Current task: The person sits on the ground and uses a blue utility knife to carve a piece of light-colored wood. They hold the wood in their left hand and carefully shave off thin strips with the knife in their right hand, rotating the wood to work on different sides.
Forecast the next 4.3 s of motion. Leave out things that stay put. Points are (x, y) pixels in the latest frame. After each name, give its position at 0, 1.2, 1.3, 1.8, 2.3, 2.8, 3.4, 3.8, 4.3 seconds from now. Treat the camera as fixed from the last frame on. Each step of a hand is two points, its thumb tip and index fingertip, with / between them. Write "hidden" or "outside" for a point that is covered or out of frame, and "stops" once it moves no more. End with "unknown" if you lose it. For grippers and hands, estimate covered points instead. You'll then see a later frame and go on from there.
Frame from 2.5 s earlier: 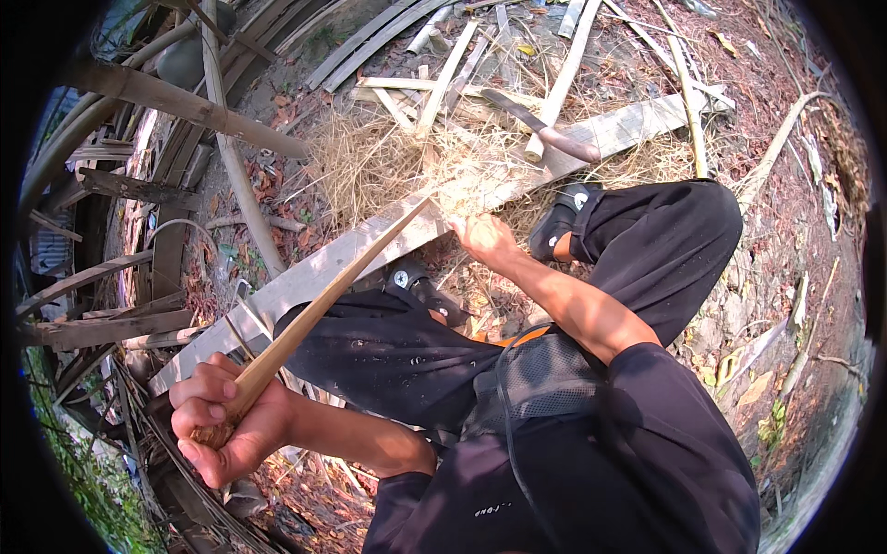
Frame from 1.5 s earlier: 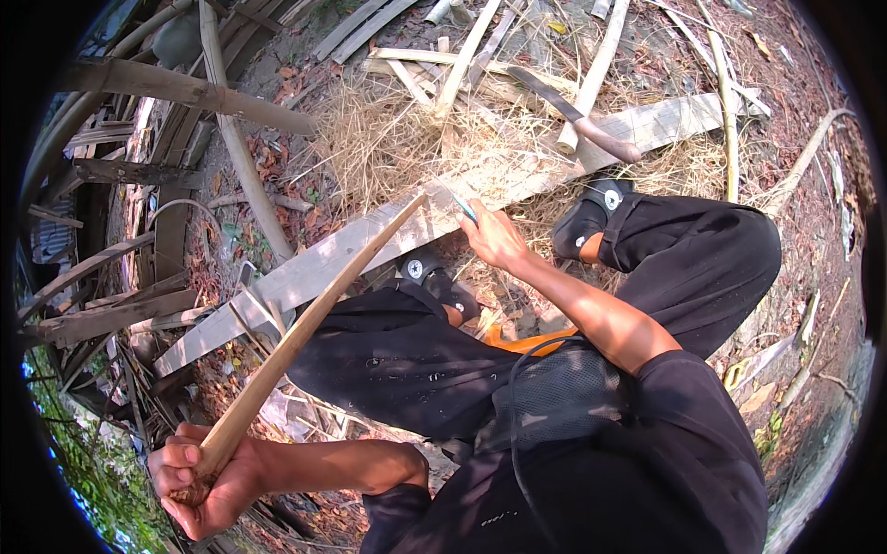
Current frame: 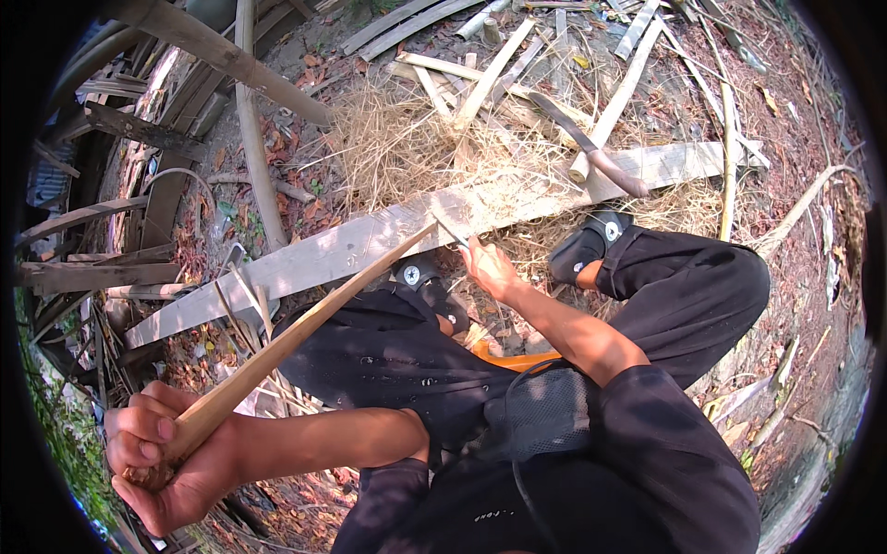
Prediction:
long light-colored wood strip: (298, 334) (207, 381) (210, 391) (199, 472) (217, 438) (250, 402) (260, 370) (262, 370) (277, 364)
blue-handled utility knife: (457, 237) (447, 235) (448, 237) (452, 232) (453, 221) (446, 239) stops
left hand: (129, 494)/(151, 461) (118, 445)/(139, 414) (121, 447)/(142, 422) (146, 485)/(178, 421) (152, 481)/(168, 437) (146, 488)/(168, 447) (136, 475)/(158, 443) (136, 468)/(158, 437) (149, 494)/(173, 468)
right hand: (457, 254)/(469, 250) (449, 250)/(461, 248) (452, 251)/(464, 250) (450, 247)/(463, 245) (459, 241)/(465, 229) (455, 249)/(465, 244) (445, 248)/(457, 245) (449, 242)/(459, 235) (453, 248)/(467, 246)

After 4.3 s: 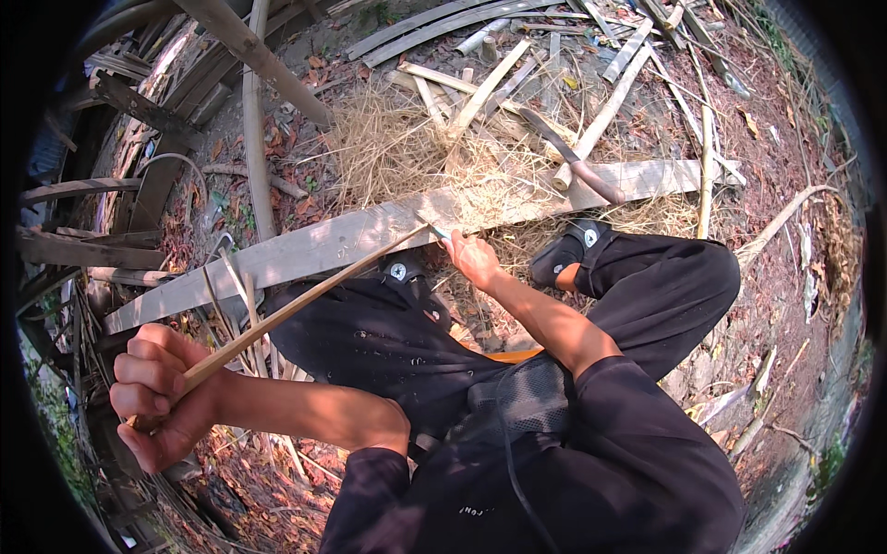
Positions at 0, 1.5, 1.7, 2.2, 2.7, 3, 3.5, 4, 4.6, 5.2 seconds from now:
long light-colored wood strip: (288, 309) (275, 301) (275, 300) (283, 301) (244, 323) (250, 336) (259, 344) (287, 347) (281, 362) (294, 379)
blue-handled utility knife: (438, 233) (445, 238) (437, 235) (454, 244) (405, 208) (375, 296) (375, 292) (379, 308) (362, 309) (447, 279)
left hand: (126, 432)/(158, 408) (116, 394)/(142, 373) (122, 397)/(148, 378) (120, 407)/(155, 386) (136, 430)/(174, 387) (146, 447)/(184, 396) (152, 437)/(196, 380) (189, 477)/(228, 401) (184, 469)/(226, 398) (204, 496)/(244, 411)
right hand: (448, 244)/(461, 245) (449, 248)/(460, 251) (442, 249)/(452, 252) (455, 250)/(465, 259) (418, 233)/(426, 237) (402, 330)/(416, 322) (407, 325)/(427, 323) (404, 345)/(425, 334) (400, 346)/(429, 335) (455, 303)/(476, 307)

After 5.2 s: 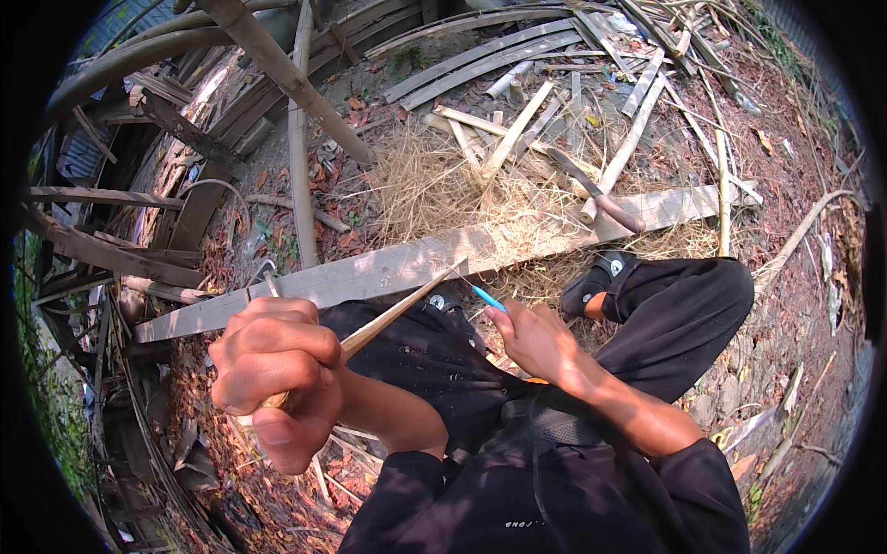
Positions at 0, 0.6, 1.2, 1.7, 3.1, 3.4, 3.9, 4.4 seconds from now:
long light-colored wood strip: (366, 335) (357, 346) (352, 344) (383, 344) (374, 307) (382, 286) (393, 304) (386, 309)
blue-handled utility knife: (481, 294) (422, 325) (474, 300) (442, 300) (465, 243) (462, 228) (478, 230) (479, 232)
left hand: (267, 430)/(314, 367) (278, 453)/(305, 404) (250, 435)/(282, 383) (298, 435)/(330, 373) (236, 395)/(281, 346) (229, 371)/(281, 322) (234, 387)/(289, 333) (243, 385)/(299, 330)
right hand: (488, 314)/(507, 320) (445, 345)/(465, 343) (479, 319)/(498, 328) (461, 336)/(481, 336) (477, 260)/(491, 278) (476, 246)/(485, 272) (491, 253)/(492, 277) (491, 253)/(495, 276)

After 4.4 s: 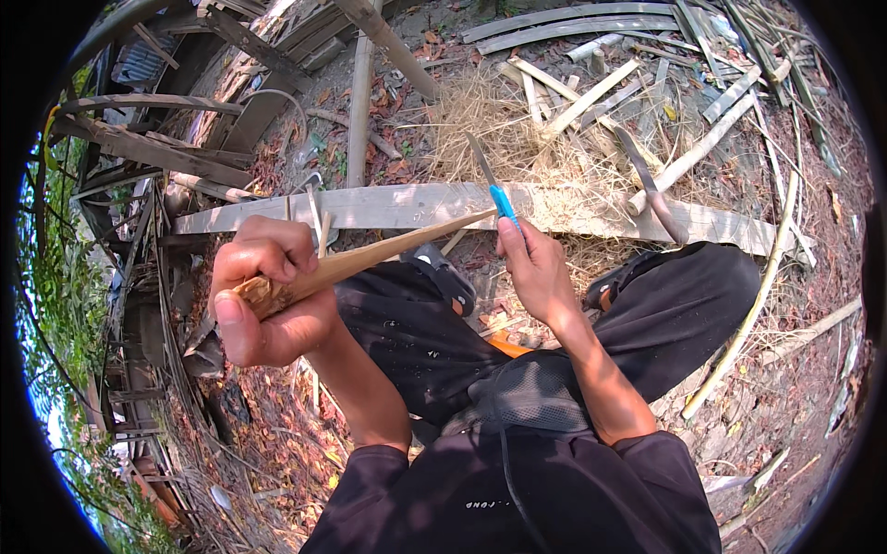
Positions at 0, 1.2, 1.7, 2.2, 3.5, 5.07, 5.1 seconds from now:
long light-colored wood strip: (353, 260) (362, 239) (349, 252) (351, 260) (338, 273) (330, 275) (330, 275)
blue-handled utility knife: (499, 198) (458, 234) (473, 233) (434, 265) (440, 256) (475, 230) (475, 230)
left hand: (216, 304)/(275, 265) (193, 306)/(248, 272) (199, 318)/(245, 286) (218, 339)/(269, 298) (240, 367)/(285, 318) (227, 343)/(283, 295) (227, 342)/(279, 296)
right hand: (503, 223)/(507, 246) (468, 258)/(480, 259) (476, 262)/(489, 260) (465, 289)/(482, 287) (453, 294)/(474, 294) (487, 263)/(493, 249) (487, 265)/(491, 249)

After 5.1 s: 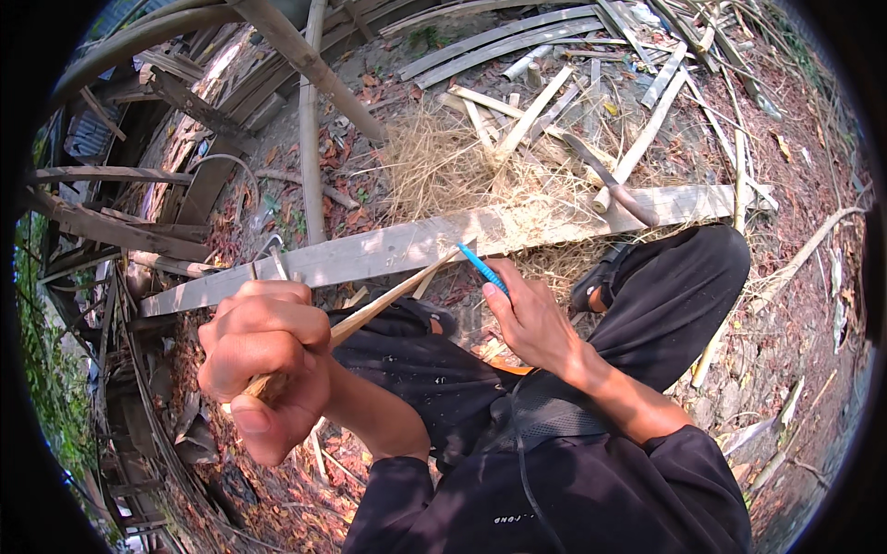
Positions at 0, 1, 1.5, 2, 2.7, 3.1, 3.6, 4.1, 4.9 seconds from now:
long light-colored wood strip: (359, 319) (359, 300) (361, 300) (367, 303) (379, 314) (342, 321) (340, 296) (339, 298) (321, 302)
blue-handled utility knife: (470, 256) (504, 277) (459, 258) (463, 256) (466, 260) (431, 260) (423, 253) (409, 251) (423, 251)
left hand: (250, 419)/(298, 354) (200, 373)/(268, 330) (214, 393)/(280, 350) (234, 393)/(297, 351) (241, 409)/(305, 362) (233, 431)/(281, 376) (254, 391)/(296, 339) (231, 413)/(281, 354) (202, 406)/(246, 363)
right hand: (490, 288)/(489, 272) (507, 285)/(518, 285) (476, 281)/(489, 281) (478, 275)/(492, 276) (479, 274)/(492, 281) (444, 274)/(460, 276) (435, 266)/(450, 269) stops

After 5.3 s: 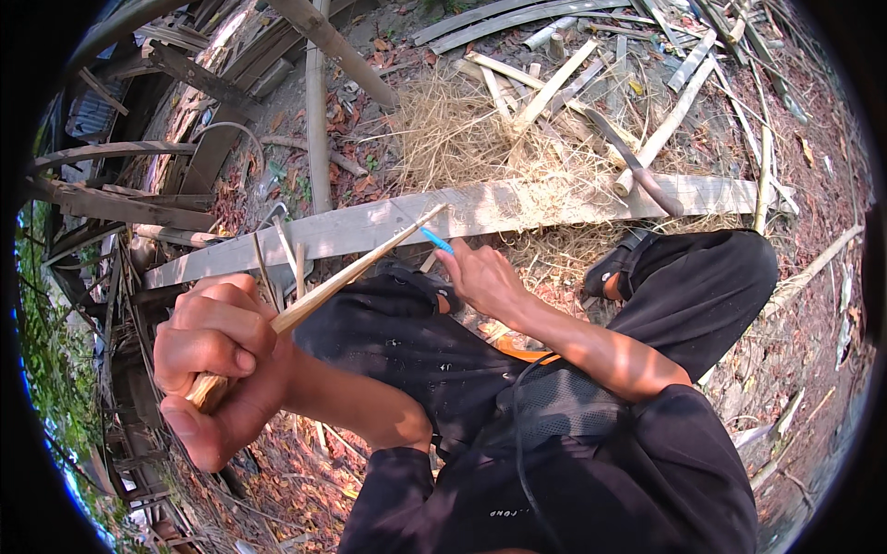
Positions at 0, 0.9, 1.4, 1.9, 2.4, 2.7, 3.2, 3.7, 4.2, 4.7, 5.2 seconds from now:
long light-colored wood strip: (316, 298) (319, 296) (310, 283) (301, 289) (287, 297) (301, 307) (297, 307) (301, 313) (294, 315) (295, 312) (301, 326)
blue-handled utility knife: (431, 237) (446, 226) (466, 227) (463, 222) (413, 213) (399, 282) (408, 263) (419, 268) (440, 250) (420, 264) (407, 250)
left hand: (181, 425)/(233, 368) (200, 449)/(238, 391) (151, 423)/(208, 370) (147, 412)/(194, 363) (158, 409)/(207, 366) (181, 429)/(228, 379) (190, 431)/(239, 371) (207, 436)/(248, 374) (195, 417)/(241, 367) (183, 404)/(227, 358) (204, 411)/(250, 357)
right hand: (450, 250)/(467, 258) (462, 241)/(474, 246) (474, 234)/(485, 242) (462, 232)/(473, 238) (425, 234)/(441, 251) (422, 313)/(435, 305) (427, 296)/(452, 295) (431, 292)/(456, 291) (458, 284)/(476, 290) (430, 291)/(454, 292) (425, 279)/(449, 279)

